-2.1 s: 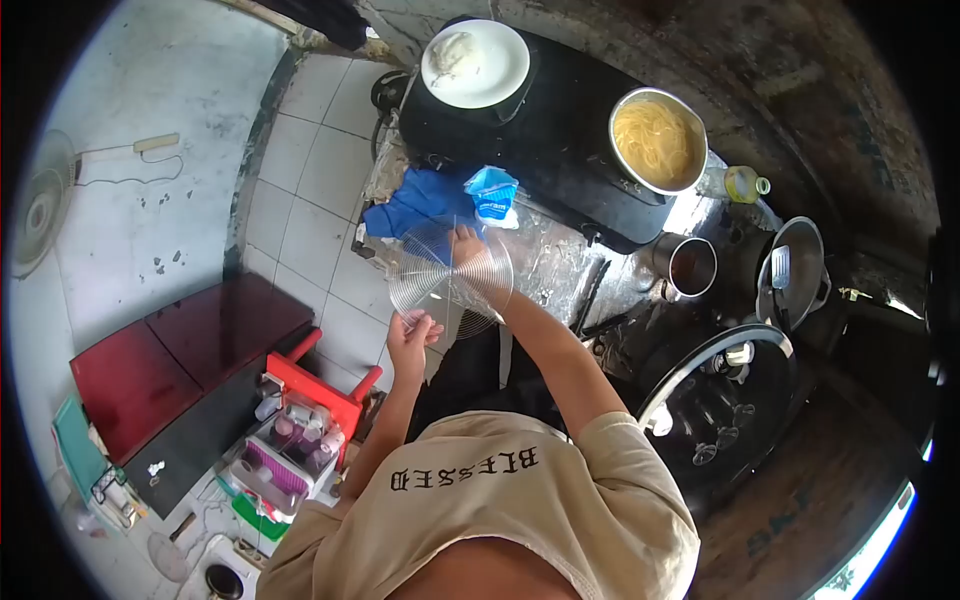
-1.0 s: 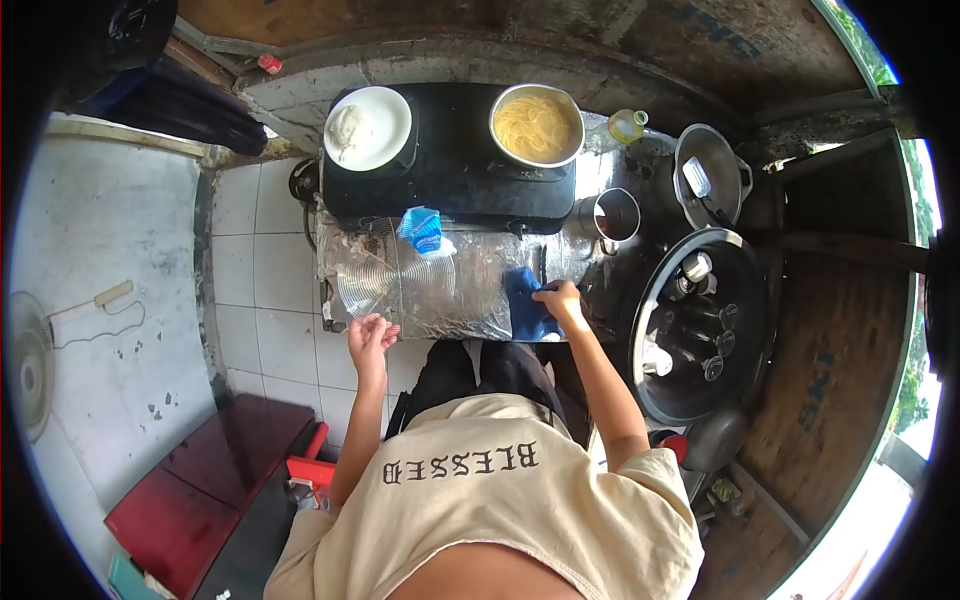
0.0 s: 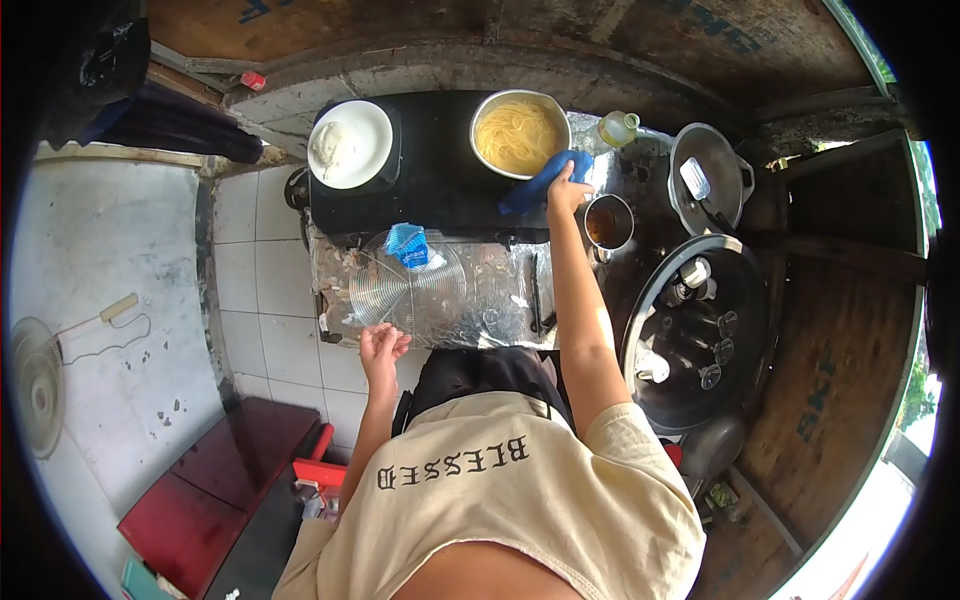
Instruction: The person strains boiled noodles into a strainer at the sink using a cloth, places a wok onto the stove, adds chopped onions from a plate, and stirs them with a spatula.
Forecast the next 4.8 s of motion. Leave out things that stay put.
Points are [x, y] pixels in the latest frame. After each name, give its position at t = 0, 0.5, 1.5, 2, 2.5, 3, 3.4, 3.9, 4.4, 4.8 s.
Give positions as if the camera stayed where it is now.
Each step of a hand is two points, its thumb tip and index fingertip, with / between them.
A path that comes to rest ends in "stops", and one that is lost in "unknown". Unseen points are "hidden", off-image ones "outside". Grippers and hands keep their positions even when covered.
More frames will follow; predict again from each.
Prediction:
round wire strainer: [406, 283] [398, 287] [407, 288] [423, 277] [430, 280] [426, 280] [435, 278] [433, 269] [456, 264] [516, 341]
blue cloth: [546, 181] [544, 177] [557, 175] [562, 185] [564, 177] [564, 176] [565, 175] [573, 184] [632, 294] [625, 457]
metal saucepan: [521, 133] [521, 133] [521, 138] [527, 143] [528, 143] [528, 143] [528, 143] [531, 157] [584, 255] [616, 403]
boiled yellow noodles: [516, 136] [516, 136] [518, 140] [524, 147] [525, 146] [525, 145] [525, 146] [528, 159] [580, 257] [611, 403]
left hand: [391, 329]/[388, 326] [384, 334]/[380, 331] [390, 334]/[386, 329] [404, 319]/[400, 315] [409, 321]/[403, 315] [407, 323]/[402, 318] [412, 319]/[406, 313] [411, 310]/[403, 304] [425, 302]/[419, 297] [469, 353]/[467, 345]
right hand: [566, 162]/[592, 190] [568, 152]/[553, 169] [555, 159]/[562, 162] [564, 166]/[566, 173] [561, 165]/[562, 168] [570, 158]/[575, 163] [561, 159]/[564, 159] [570, 178]/[572, 180] [627, 286]/[627, 285] [629, 443]/[625, 441]

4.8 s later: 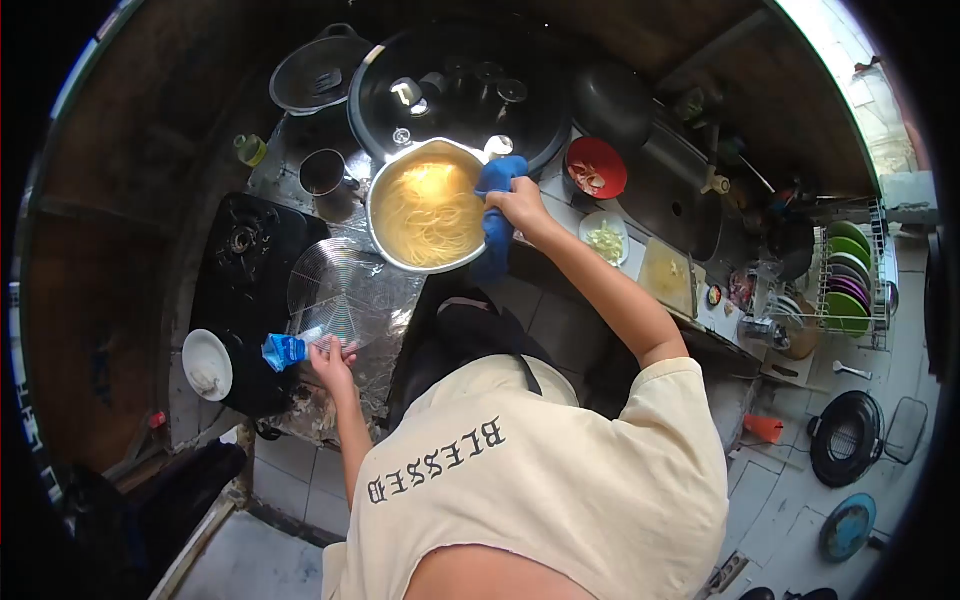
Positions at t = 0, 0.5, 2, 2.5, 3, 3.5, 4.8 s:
round wire strainer: [341, 292] [527, 254] [709, 207] [708, 205] [708, 210] [711, 216] [699, 257]
blue cloth: [497, 207] [685, 335] [746, 281] [732, 279] [734, 283] [731, 294] [723, 289]
metal saucepan: [430, 206] [667, 292] [751, 249] [741, 249] stops
boiled yellow noodles: [429, 211] [671, 297] [754, 249] [743, 250] stops
left hand: [333, 338]/[328, 337] [492, 280]/[488, 278] [718, 183]/[721, 191] [716, 184]/[718, 188] [719, 191]/[719, 193] [723, 196]/[721, 196] [702, 222]/[701, 223]
right hand: [487, 199]/[494, 202] [687, 327]/[686, 329] [752, 273]/[751, 276] [739, 272]/[736, 276] [743, 275]/[736, 282] [744, 294]/[736, 299] [727, 285]/[747, 284]

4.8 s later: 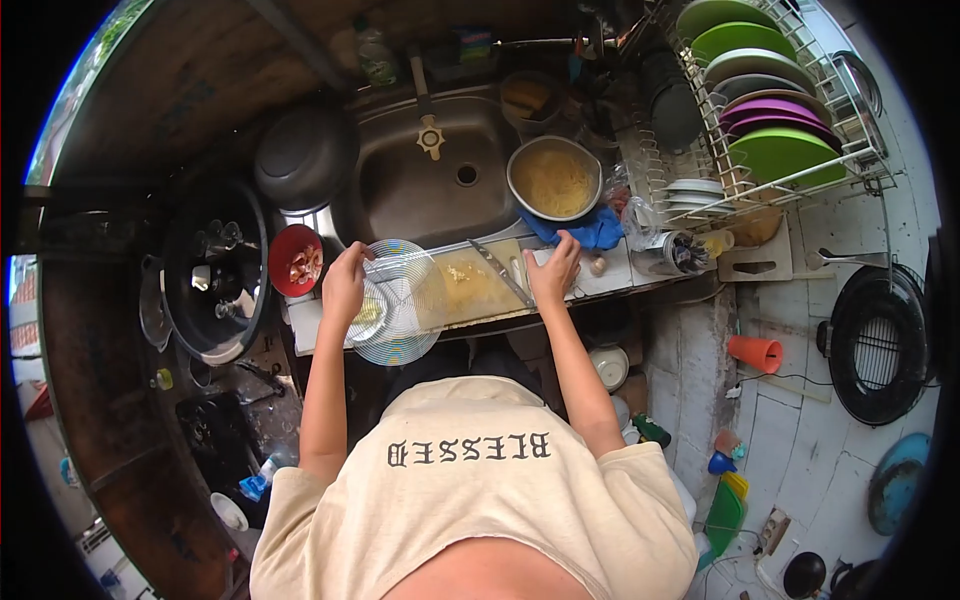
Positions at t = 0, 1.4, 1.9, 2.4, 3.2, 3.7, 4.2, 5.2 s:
round wire strainer: [389, 301] [380, 339] [406, 324] [436, 284] [435, 289] [434, 284] [427, 250] [398, 224]
blue cloth: [582, 228] [582, 228] [582, 228] [584, 228] [576, 225] [576, 220] [579, 222] [529, 203]
metal saucepan: [555, 178] [555, 178] [555, 178] [555, 178] [554, 178] [552, 176] [546, 186] [464, 202]
boiled yellow noodles: [554, 181] [554, 181] [554, 181] [554, 181] [552, 180] [550, 179] [544, 186] [451, 204]
left hand: [361, 260]/[366, 258] [339, 309]/[346, 307] [366, 295]/[373, 292] [396, 249]/[404, 246] [393, 257]/[401, 254] [391, 255]/[398, 252] [384, 236]/[387, 233] [387, 258]/[380, 252]
right hand: [530, 253]/[560, 231] [439, 155]/[426, 156] [480, 173]/[476, 152] [579, 228]/[592, 236] [571, 208]/[575, 217] [570, 208]/[576, 211] [577, 214]/[579, 219] [519, 206]/[524, 208]

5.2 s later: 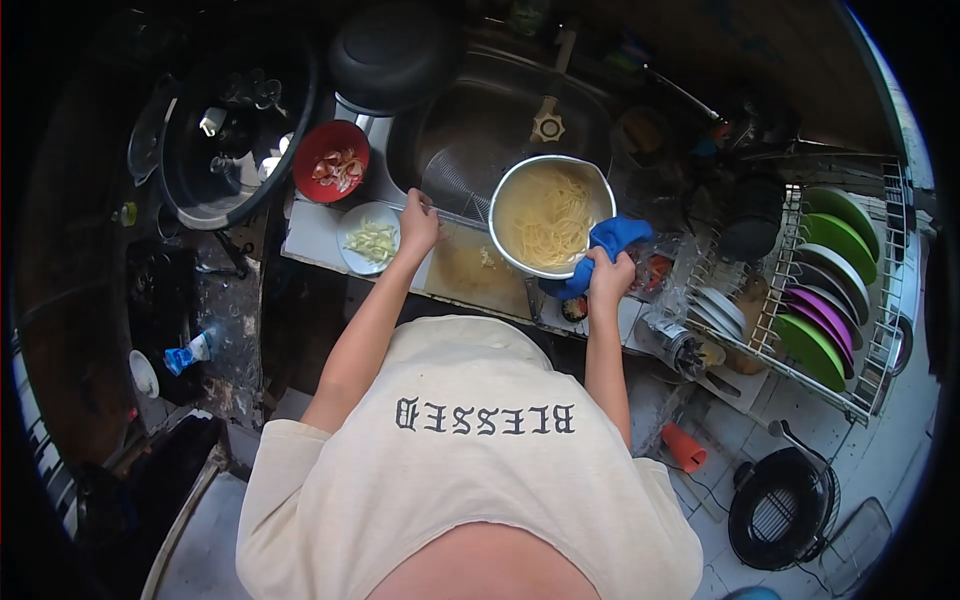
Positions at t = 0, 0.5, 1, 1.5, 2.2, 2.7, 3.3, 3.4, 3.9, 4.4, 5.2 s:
round wire strainer: [462, 184] [465, 182] [471, 183] [477, 182] [477, 185] [473, 183] [456, 173] [450, 166] [455, 145] [460, 128] [467, 111]
blue cloth: [603, 249] [583, 239] [576, 236] [577, 224] [575, 221] [584, 218] [584, 180] [584, 170] [581, 96] [577, 51] [599, 20]
metal saucepan: [552, 216] [525, 208] [519, 205] [519, 200] [515, 200] [521, 196] [510, 165] [507, 157] [504, 108] [501, 74] [510, 38]
boiled yellow noodles: [545, 216] [517, 211] [509, 206] [505, 200] [490, 199] [481, 194] [474, 178] [458, 171] [459, 146] [468, 127] [478, 110]
left hand: [433, 211]/[429, 201] [433, 204]/[427, 195] [437, 199]/[430, 189] [436, 195]/[430, 187] [441, 201]/[435, 196] [439, 200]/[434, 195] [417, 193]/[412, 189] [412, 186]/[408, 182] [418, 158]/[415, 154] [422, 141]/[418, 139] [420, 134]/[417, 132]
right hand: [595, 249]/[597, 251] [573, 236]/[578, 237] [566, 232]/[572, 236] [565, 224]/[575, 228] stops

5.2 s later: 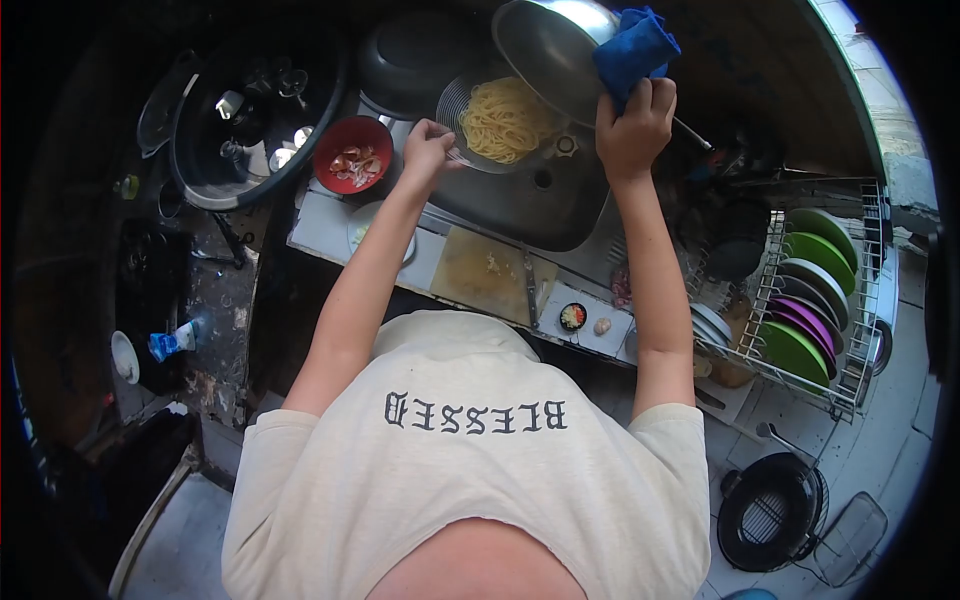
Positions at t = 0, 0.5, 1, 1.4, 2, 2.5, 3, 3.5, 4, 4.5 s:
round wire strainer: [497, 120] [496, 120] [497, 122] [502, 123] [501, 123] [499, 133] [501, 135] [508, 143] [519, 151] [521, 156]
blue cloth: [634, 52] [719, 176] [612, 303] [623, 292] [618, 286] [607, 283] [608, 281] [612, 288] [645, 304] [663, 326]
metal saucepan: [558, 57] [671, 112] [610, 254] [619, 243] stops
boiled yellow noodles: [506, 120] [503, 117] [504, 121] [510, 123] [508, 122] [508, 134] [509, 136] [514, 144] [526, 152] [527, 158]
left hand: [451, 135]/[448, 133] [445, 130]/[442, 129] [441, 134]/[436, 130] [440, 133]/[436, 129] [436, 129]/[434, 127] [433, 140]/[430, 135] [434, 143]/[431, 140] [440, 148]/[435, 146] [452, 152]/[448, 151] [454, 154]/[450, 153]
right hand: [606, 94]/[629, 85] [705, 169]/[706, 171] [627, 292]/[625, 294] [634, 284]/[633, 285] [628, 278]/[626, 281] [624, 270]/[620, 280] [626, 269]/[621, 276] [635, 280]/[631, 293] [669, 298]/[667, 306] [693, 328]/[695, 328]

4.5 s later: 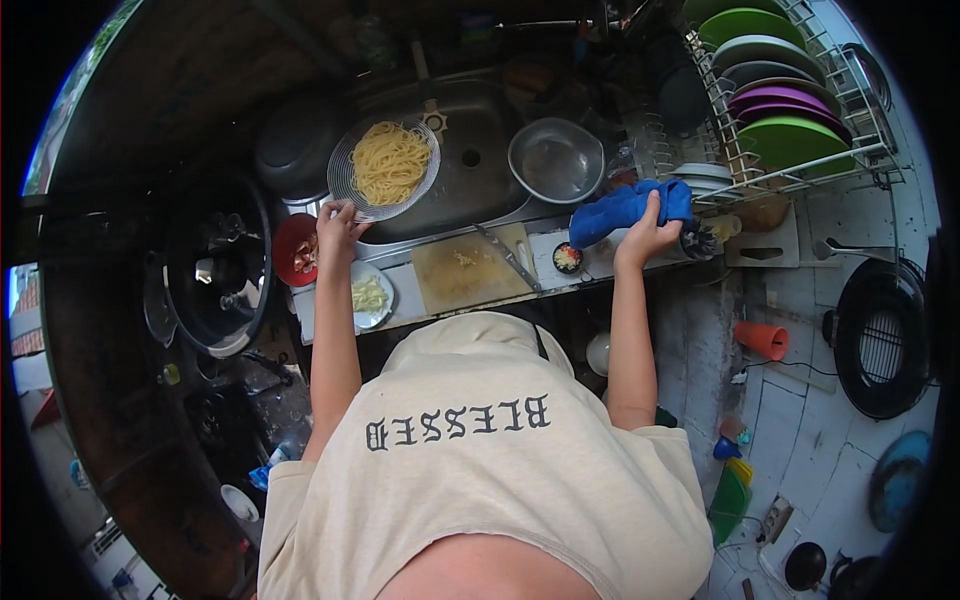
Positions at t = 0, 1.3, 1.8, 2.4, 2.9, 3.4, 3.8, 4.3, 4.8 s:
round wire strainer: [384, 167] [559, 166] [557, 166] [564, 164] stops
blue cloth: [629, 211] [677, 302] [667, 297] [662, 287] [667, 278] [672, 270] [691, 279] [702, 290] [672, 263]
boiled yellow noodles: [390, 163] [562, 169] [558, 166] [565, 166] stops
left hand: [348, 201]/[347, 202] [519, 168]/[514, 166] [518, 164]/[509, 159] [520, 160]/[509, 150] [512, 161]/[512, 151] [516, 159]/[518, 145] [451, 126]/[423, 113] [446, 126]/[422, 113] [436, 132]/[444, 111]
right hand: [658, 191]/[665, 191] [710, 299]/[721, 295] [703, 289]/[709, 284] [691, 276]/[700, 270] unknown

